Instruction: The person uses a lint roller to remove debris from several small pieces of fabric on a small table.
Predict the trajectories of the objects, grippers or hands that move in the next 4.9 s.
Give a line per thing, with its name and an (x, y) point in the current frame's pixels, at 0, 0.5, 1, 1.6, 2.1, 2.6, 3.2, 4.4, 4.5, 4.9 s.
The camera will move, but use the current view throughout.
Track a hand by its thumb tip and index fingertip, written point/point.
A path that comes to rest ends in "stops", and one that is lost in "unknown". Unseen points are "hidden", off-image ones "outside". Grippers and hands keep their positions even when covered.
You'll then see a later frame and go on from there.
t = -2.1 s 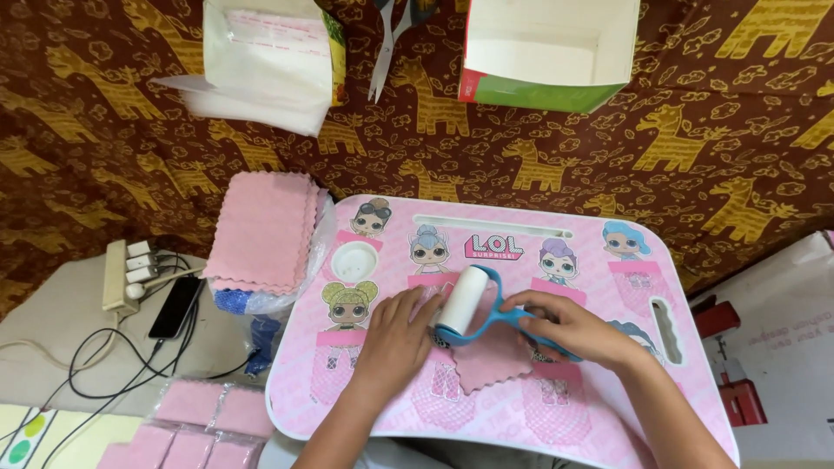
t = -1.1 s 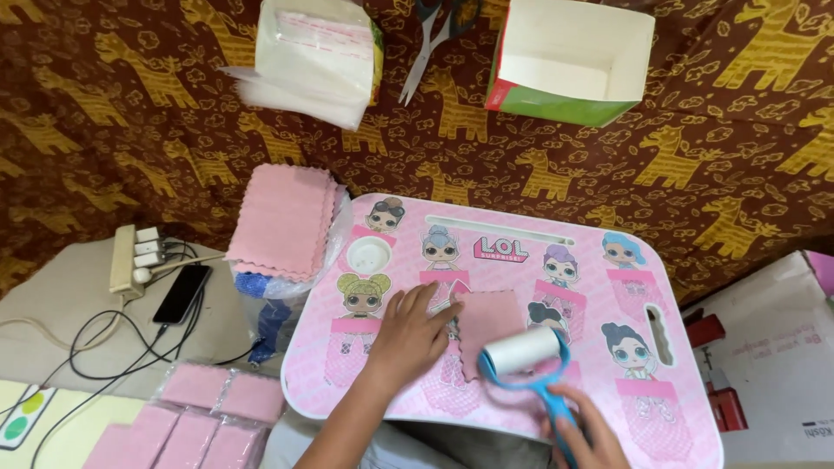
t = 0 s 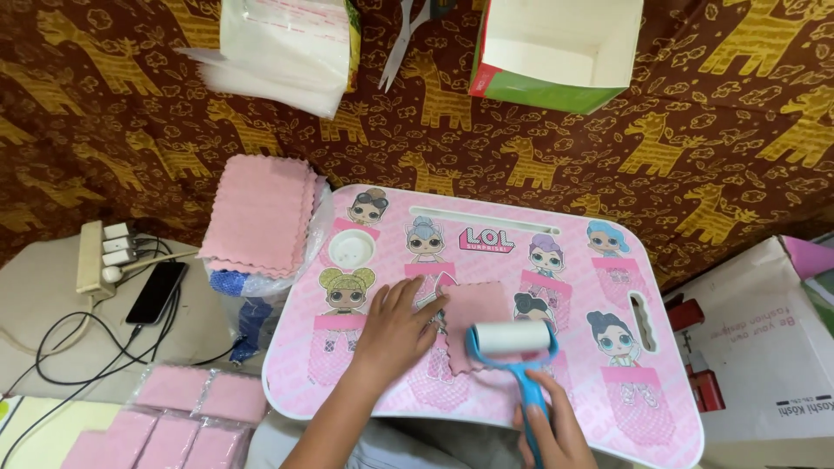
blue lint roller with white roll: (516, 353) (507, 320) (509, 332) (515, 356) (503, 306) (537, 379) (485, 327) (517, 346) (532, 364) (502, 312)
right hand: (530, 410)/(528, 373) (522, 370)/(518, 337) (548, 368)/(529, 343) (547, 411)/(533, 379) (516, 349)/(506, 325) (574, 436)/(557, 409) (526, 343)/(506, 340) (556, 383)/(537, 368) (573, 410)/(553, 391) (522, 352)/(512, 326)

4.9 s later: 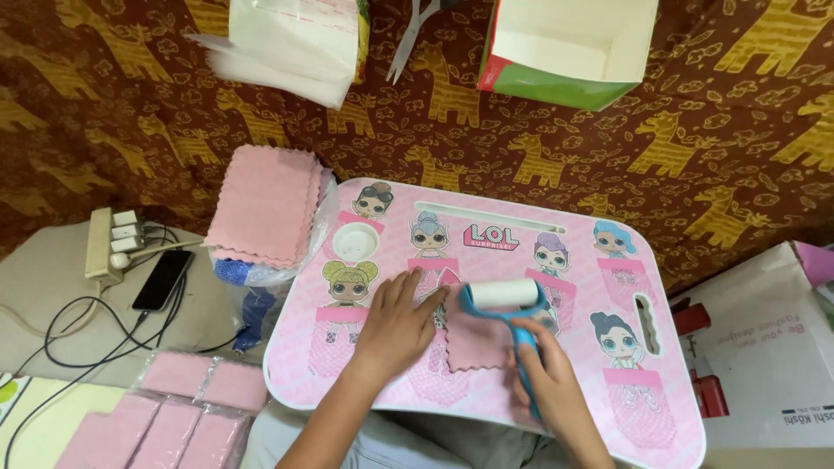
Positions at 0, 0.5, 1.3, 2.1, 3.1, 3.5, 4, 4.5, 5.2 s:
blue lint roller with white roll: (504, 309) (531, 361) (490, 309) (503, 293) (478, 297) (541, 368) (475, 327) (536, 366) (488, 319)
right hand: (523, 350)/(514, 324) (558, 417)/(546, 390) (519, 340)/(502, 327) (516, 335)/(504, 310) (507, 325)/(487, 313) (589, 410)/(566, 392) (525, 343)/(499, 338) (582, 410)/(560, 390) (520, 356)/(499, 338)

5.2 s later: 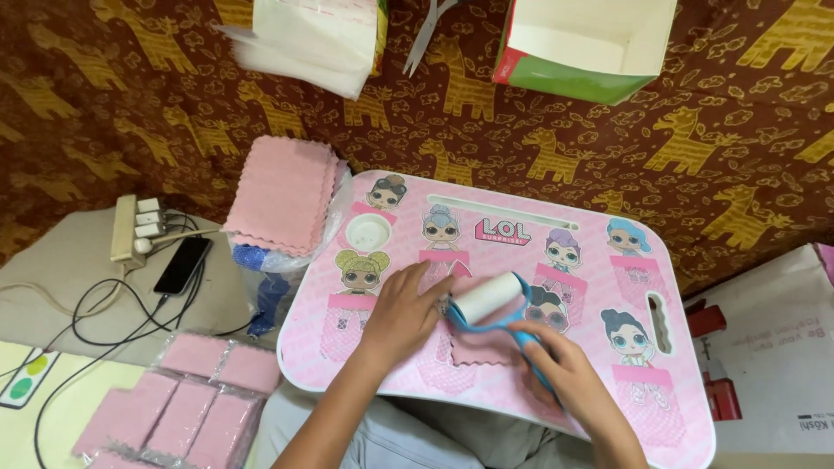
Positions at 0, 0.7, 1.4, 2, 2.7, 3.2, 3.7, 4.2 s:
blue lint roller with white roll: (496, 310) (505, 289) (523, 350) (513, 341) (591, 324) (598, 316) (606, 319) (587, 321)
small pink scalloped cloth: (485, 324) (485, 324) (485, 324) (485, 324) (509, 331) (501, 327) (527, 295) (494, 318)
left hand: (433, 309)/(452, 278) (431, 310)/(451, 281) (431, 310)/(449, 282) (437, 314)/(455, 283) (508, 323)/(529, 306) (500, 318)/(513, 310) (493, 295)/(495, 290) (436, 325)/(455, 295)
right hand: (527, 347)/(507, 329) (518, 329)/(507, 303) (560, 397)/(538, 373) (551, 388)/(530, 364) (610, 390)/(602, 359) (609, 380)/(604, 348) (618, 374)/(614, 342) (610, 381)/(601, 350)

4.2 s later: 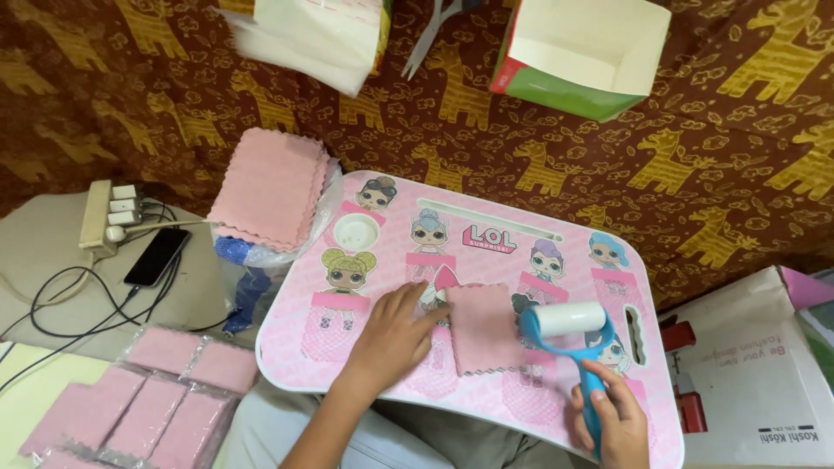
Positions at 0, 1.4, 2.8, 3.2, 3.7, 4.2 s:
blue lint roller with white roll: (572, 335) (518, 364) (504, 352) (504, 356) (485, 318) (510, 368)
left hand: (424, 333)/(446, 304) (450, 291)/(435, 266) (453, 285)/(437, 268) (451, 283)/(437, 268) (453, 283)/(443, 254) (451, 286)/(446, 260)
right hand: (593, 396)/(585, 365) (549, 419)/(533, 393) (534, 405)/(517, 380) (534, 407)/(519, 383) (513, 358)/(497, 338) (526, 434)/(519, 400)

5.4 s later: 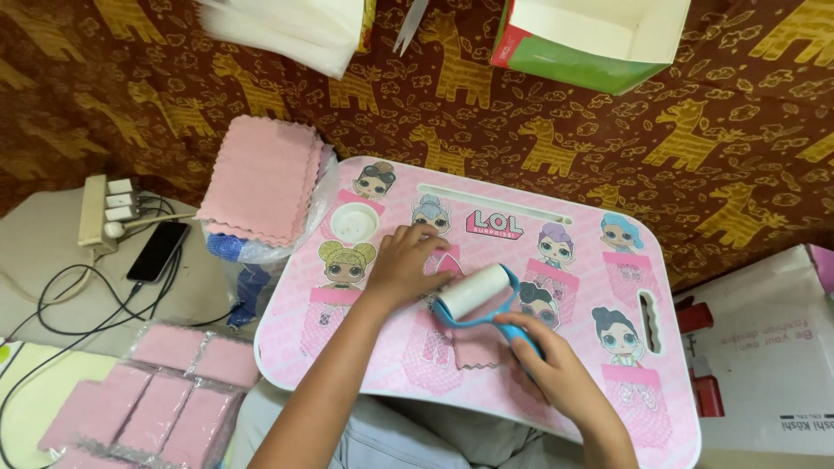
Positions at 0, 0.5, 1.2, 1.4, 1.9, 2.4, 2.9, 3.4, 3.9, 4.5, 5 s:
blue lint roller with white roll: (482, 305) (521, 374) (486, 307) (511, 355) (505, 303) (526, 369) (492, 328) (515, 370) (473, 295) (511, 362) (507, 314)
left hand: (454, 276)/(446, 250) (458, 277)/(448, 250) (455, 274)/(446, 247) (459, 278)/(445, 247) (453, 275)/(447, 250) (454, 275)/(448, 248) (453, 276)/(446, 249) (453, 274)/(446, 249) (441, 258)/(440, 241) (454, 276)/(449, 250) (453, 277)/(447, 252)
right hand: (516, 344)/(496, 322) (556, 436)/(539, 408) (512, 351)/(497, 329) (536, 414)/(522, 387) (514, 348)/(507, 322) (550, 439)/(540, 406) (524, 375)/(505, 355) (553, 430)/(536, 404) (499, 332)/(484, 313) (543, 422)/(528, 394) (511, 365)/(509, 334)

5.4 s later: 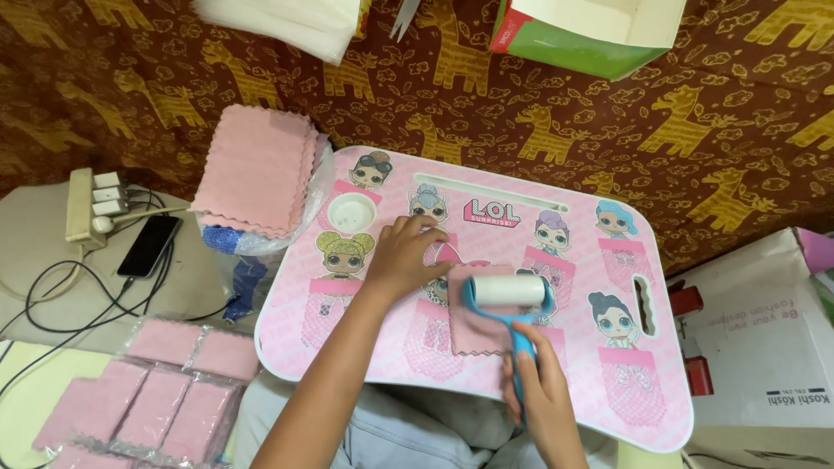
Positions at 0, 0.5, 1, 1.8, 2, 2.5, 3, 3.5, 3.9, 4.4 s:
blue lint roller with white roll: (508, 305) (504, 325) (492, 310) (484, 303) (504, 342) (504, 311) (515, 339) (495, 307) (483, 294) (558, 371)
right hand: (519, 357)/(513, 327) (538, 372)/(519, 350) (524, 355)/(506, 334) (516, 340)/(493, 322) (538, 398)/(518, 372) (517, 361)/(510, 331) (535, 397)/(525, 367) (526, 349)/(511, 328) (513, 337)/(498, 317) (586, 437)/(583, 408)

